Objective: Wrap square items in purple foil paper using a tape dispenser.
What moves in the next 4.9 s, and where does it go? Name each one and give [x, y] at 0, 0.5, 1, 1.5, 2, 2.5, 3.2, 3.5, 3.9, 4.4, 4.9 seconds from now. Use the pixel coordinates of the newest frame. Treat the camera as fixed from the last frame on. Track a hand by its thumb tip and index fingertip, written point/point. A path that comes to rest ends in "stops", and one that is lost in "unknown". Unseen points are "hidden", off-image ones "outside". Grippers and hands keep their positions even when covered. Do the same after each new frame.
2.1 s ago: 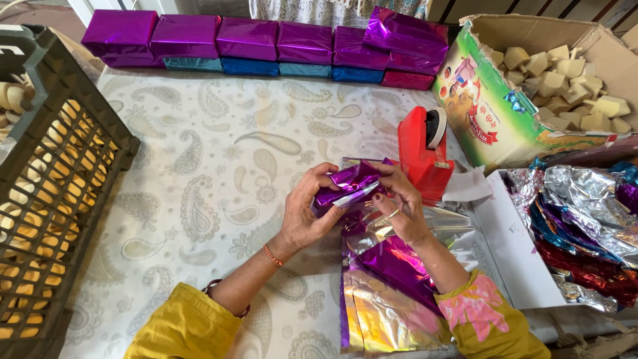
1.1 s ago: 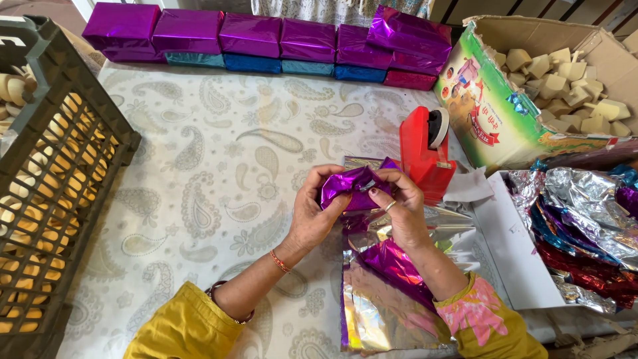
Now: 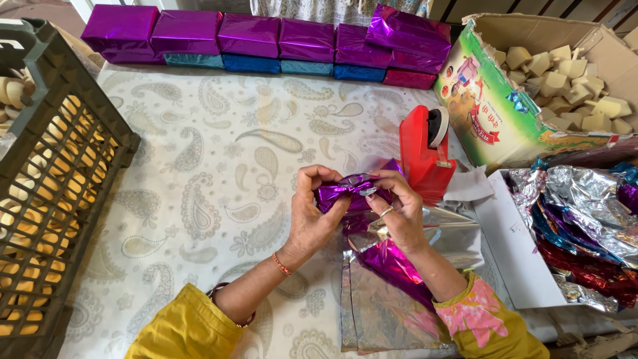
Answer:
left hand: [345, 197]/[330, 173] [352, 201]/[342, 178] [350, 200]/[344, 185] [347, 197]/[330, 182] [348, 203]/[343, 190] [349, 201]/[342, 185] [347, 208]/[347, 192] [341, 208]/[345, 196] [336, 210]/[352, 202] [343, 212]/[347, 200] [350, 209]/[345, 198]
right hand: [370, 198]/[371, 189] [370, 198]/[380, 178] [369, 198]/[373, 178] [369, 195]/[384, 180] [370, 198]/[369, 188] [371, 198]/[371, 191] [367, 202]/[370, 190] [370, 207]/[373, 199] stops

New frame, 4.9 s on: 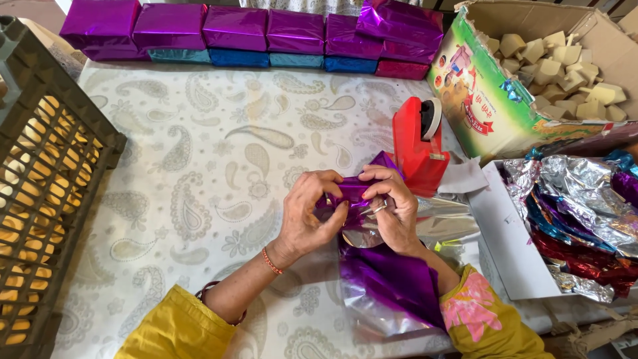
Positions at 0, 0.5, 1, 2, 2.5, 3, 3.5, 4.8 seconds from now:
left hand: [343, 204]/[337, 193] [336, 196]/[337, 183] [339, 195]/[338, 178] [344, 218]/[341, 170] [338, 199]/[344, 193] [330, 205]/[345, 201] [338, 199]/[338, 176] [340, 213]/[343, 192]
right hand: [367, 196]/[367, 197] [369, 199]/[368, 191] [365, 206]/[366, 179] [367, 199]/[369, 185] [369, 200]/[371, 190] [370, 196]/[371, 199] [370, 193]/[370, 195] [369, 195]/[368, 193]

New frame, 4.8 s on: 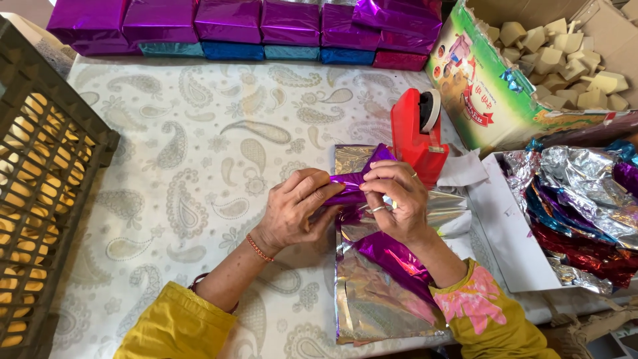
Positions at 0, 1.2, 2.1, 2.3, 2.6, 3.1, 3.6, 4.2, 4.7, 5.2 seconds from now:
purple foil-wrapped square box: [346, 190] [344, 179] [337, 180] stops
left hand: [338, 206]/[341, 185] [327, 188]/[333, 171] [321, 186]/[328, 172] stops
right hand: [368, 187]/[366, 186] [367, 184]/[355, 174] [404, 155]/[402, 148] [444, 136]/[443, 130] [446, 141]/[452, 142] [442, 141]/[441, 141] [437, 136]/[437, 140] [439, 136]/[438, 138] [441, 134]/[441, 131] [440, 142]/[450, 138]

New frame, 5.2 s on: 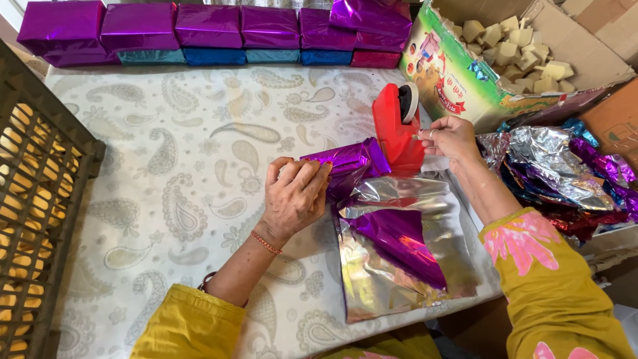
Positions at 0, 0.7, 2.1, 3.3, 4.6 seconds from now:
left hand: [321, 177]/[329, 162] [322, 175]/[328, 162] [323, 177]/[329, 162] [322, 185]/[329, 164] [327, 199]/[330, 177]
right hand: [422, 133]/[430, 128] [424, 141]/[430, 139] [425, 139]/[419, 146] [417, 150]/[413, 154] [346, 175]/[361, 188]

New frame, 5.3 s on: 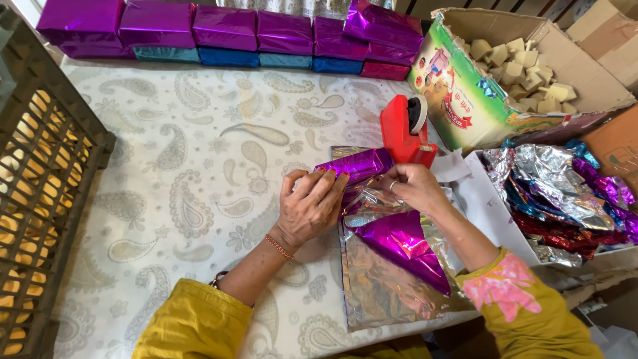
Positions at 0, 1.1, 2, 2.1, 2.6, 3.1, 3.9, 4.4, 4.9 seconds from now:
purple foil-wrapped square box: [353, 174] [335, 173] [331, 162] [332, 163] [332, 163] [338, 161] [351, 158] [345, 159] [334, 154]
left hand: [337, 189]/[345, 173] [326, 173]/[311, 151] [304, 157]/[300, 157] [304, 157]/[300, 158] [305, 158]/[300, 156] [320, 165]/[309, 151] [324, 168]/[310, 146] [315, 165]/[306, 150] [312, 170]/[295, 146]
right hand: [384, 184]/[384, 187] [363, 190]/[362, 158] [389, 168]/[360, 172] [387, 169]/[360, 173] [384, 168]/[361, 176] [384, 170]/[367, 160] [375, 184]/[392, 156] [370, 181]/[380, 166] [383, 173]/[372, 162]

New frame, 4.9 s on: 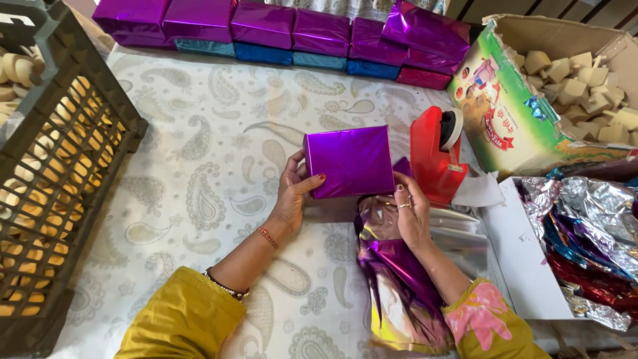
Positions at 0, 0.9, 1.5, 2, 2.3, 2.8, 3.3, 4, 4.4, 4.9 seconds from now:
purple foil-wrapped square box: [349, 162] [346, 163] [320, 112] [313, 113] [315, 113] [324, 115] [325, 113] [315, 114] [268, 113] [328, 29]
purple foil-wrapped box with an open end: [427, 32] [427, 32] [427, 32] [427, 32] [427, 32] [425, 38] [421, 36] [348, 168] [301, 218] [291, 211]
left hand: [323, 176]/[311, 149] [320, 175]/[305, 149] [299, 117]/[287, 112] [297, 117]/[276, 112] [302, 118]/[279, 111] [312, 120]/[290, 111] [312, 119]/[290, 110] [298, 120]/[278, 113] [246, 125]/[235, 122] [300, 20]/[298, 24]
right hand: [398, 186]/[390, 174] [387, 194]/[382, 180] [369, 205]/[368, 194] [356, 142]/[361, 140] [405, 43]/[407, 50] [452, 36]/[451, 68] [448, 43]/[435, 62] [385, 158]/[373, 164] [337, 200]/[331, 194] [283, 218]/[287, 210]

